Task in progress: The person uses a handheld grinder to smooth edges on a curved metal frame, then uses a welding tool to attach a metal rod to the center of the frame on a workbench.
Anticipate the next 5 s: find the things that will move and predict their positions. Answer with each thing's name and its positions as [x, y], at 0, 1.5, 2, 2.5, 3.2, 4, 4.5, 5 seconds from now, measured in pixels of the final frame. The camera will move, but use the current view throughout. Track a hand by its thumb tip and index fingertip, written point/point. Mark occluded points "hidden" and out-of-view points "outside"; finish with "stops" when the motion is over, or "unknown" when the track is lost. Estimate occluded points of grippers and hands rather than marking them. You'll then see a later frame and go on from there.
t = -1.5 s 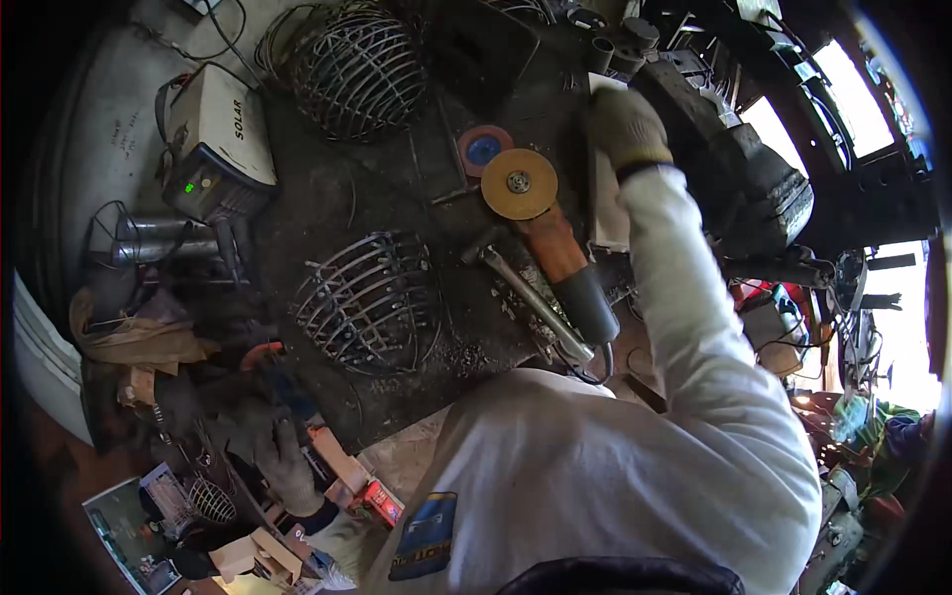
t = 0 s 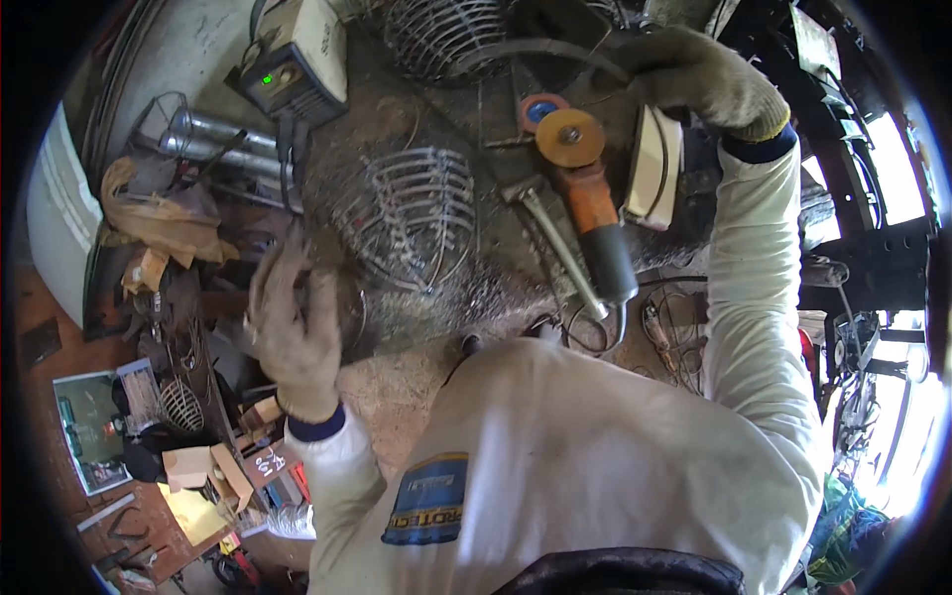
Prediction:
curved metal rod: [544, 48] [418, 227] [418, 226] [415, 232] [414, 227] stops
left hand: [312, 270]/[297, 238] [374, 279]/[362, 271] [318, 301]/[317, 289] [371, 282]/[359, 277] stops
right hand: [637, 83]/[608, 63] [478, 247]/[486, 221] [483, 236]/[492, 220] [477, 242]/[484, 221] [486, 234]/[492, 219] [545, 229]/[549, 207] [479, 245]/[503, 213] [519, 223]/[528, 206]

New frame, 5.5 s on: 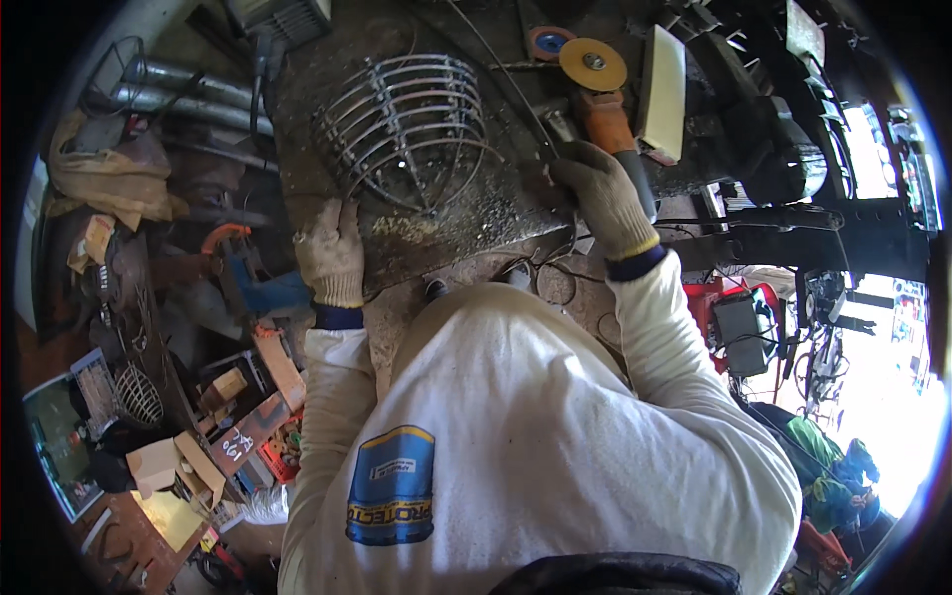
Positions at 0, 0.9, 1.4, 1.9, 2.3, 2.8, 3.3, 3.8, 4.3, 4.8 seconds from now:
left hand: [352, 208]/[343, 200] [353, 203]/[343, 204] [358, 203]/[344, 203] [311, 212]/[317, 207] [357, 216]/[346, 204] [356, 208]/[344, 204] [353, 212]/[339, 208] [353, 207]/[339, 205] [351, 207]/[343, 201] [353, 209]/[349, 210]
right hand: [561, 172]/[550, 168] [649, 132]/[658, 123] [489, 158]/[492, 139] [495, 149]/[498, 136] [496, 147]/[499, 133] [509, 153]/[511, 123] [515, 153]/[512, 137] [494, 154]/[494, 142] stops

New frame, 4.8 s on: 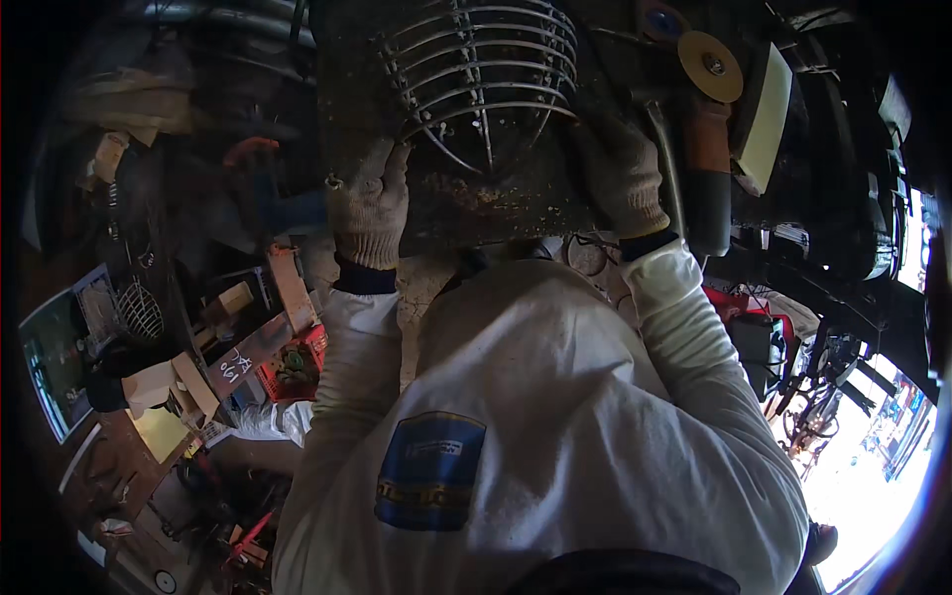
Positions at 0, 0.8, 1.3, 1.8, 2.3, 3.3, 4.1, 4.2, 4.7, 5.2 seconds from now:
welding electrode holder with electrode: hidden hidden hidden hidden hidden [861, 307] [828, 253] [817, 241] [781, 200] [763, 192]
left hand: [398, 154]/[393, 154] [405, 148]/[390, 143] [390, 154]/[395, 147] [385, 157]/[380, 147] [377, 156]/[378, 147] [396, 146]/[391, 149] [403, 145]/[393, 143] stops
right hand: [577, 126]/[580, 109] [578, 118]/[586, 102] [588, 140]/[598, 118] [744, 207]/[763, 193] [813, 252]/[811, 268] [853, 286]/[861, 284] [809, 288]/[796, 269] [811, 274]/[786, 260] [773, 244]/[764, 217] [777, 204]/[753, 195]

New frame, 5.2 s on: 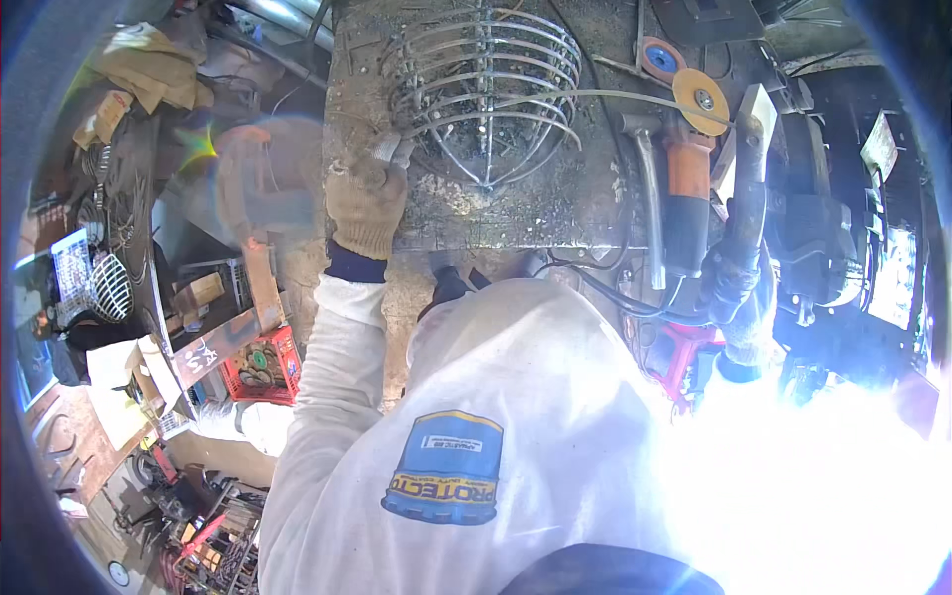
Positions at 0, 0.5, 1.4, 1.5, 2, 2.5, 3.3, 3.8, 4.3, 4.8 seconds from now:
welding electrode holder with electrode: [739, 220] [738, 210] [740, 209] [742, 210] [764, 203] [758, 191] [748, 182] [769, 196] [753, 187] [748, 184]
left hand: [405, 146]/[402, 146] [396, 148]/[392, 138] [395, 155]/[388, 142] [403, 151]/[396, 137] [395, 162]/[405, 139] [397, 151]/[408, 145] [394, 160]/[385, 137] [398, 153]/[397, 125] [388, 160]/[404, 135] [386, 155]/[382, 138]
right hand: [752, 232]/[729, 223] [740, 258]/[728, 213] [728, 242]/[720, 206] [732, 242]/[724, 212] [782, 233]/[761, 217] [758, 231]/[748, 194] [750, 219]/[732, 197] [778, 225]/[753, 206] [773, 201]/[753, 229] [748, 228]/[735, 193]

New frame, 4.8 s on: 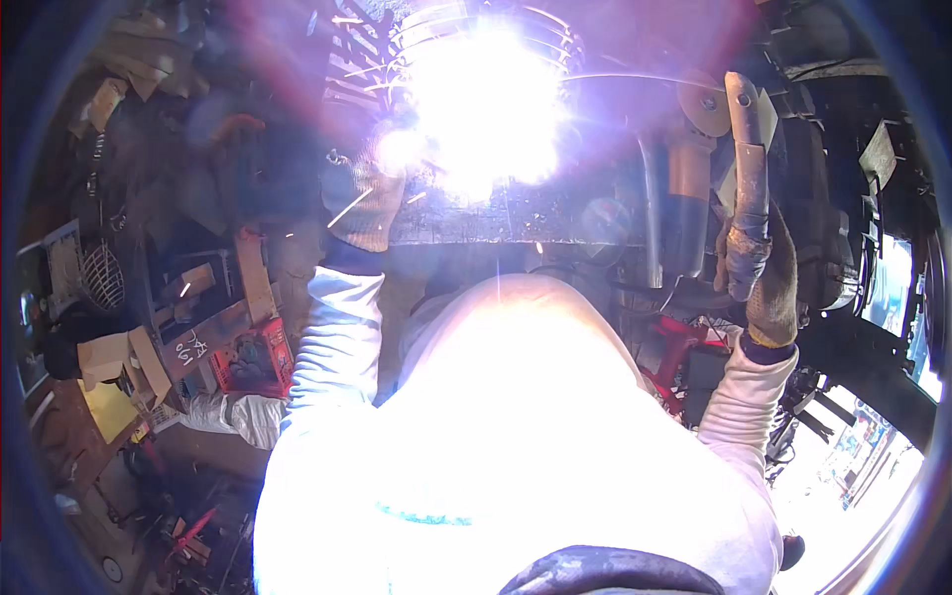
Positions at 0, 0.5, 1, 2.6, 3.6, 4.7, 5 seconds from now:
curved metal rod: hidden hidden hidden [490, 105] [452, 88] [484, 101] [488, 103]
welding electrode holder with electrode: [748, 186] [772, 189] [760, 203] [820, 237] [828, 373] [804, 316] hidden
left hand: [381, 146]/[378, 129] [397, 158]/[384, 130] [403, 152]/[404, 126] [399, 141]/[406, 114] [360, 140]/[379, 119] [389, 141]/[399, 132] [395, 136]/[393, 128]
right hand: [747, 230]/[735, 194] [769, 234]/[746, 204] [767, 248]/[754, 204] [779, 267]/[799, 257] [829, 381]/[835, 377] [808, 302]/[809, 319] [778, 298]/[793, 299]

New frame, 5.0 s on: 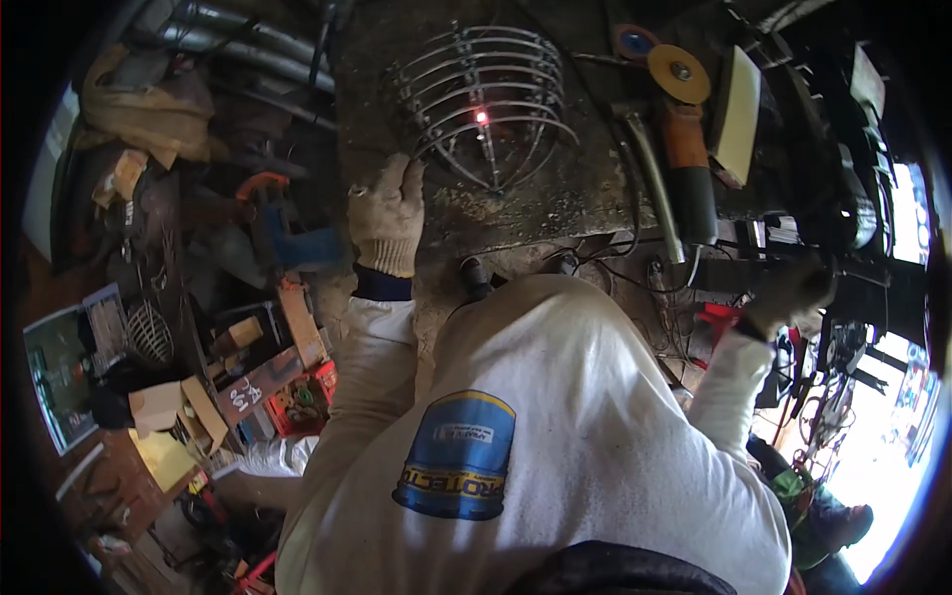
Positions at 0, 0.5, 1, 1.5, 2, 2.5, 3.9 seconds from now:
left hand: [410, 167]/[407, 160] [417, 167]/[408, 166] [424, 173]/[418, 176] [422, 170]/[413, 178] [421, 170]/[414, 180] [409, 176]/[397, 177] [416, 177]/[401, 174]
right hand: [801, 247]/[817, 246] [569, 139]/[575, 129] [566, 142]/[572, 137] [562, 145]/[574, 145] [565, 156]/[567, 150] [572, 151]/[581, 145] [561, 153]/[571, 147]

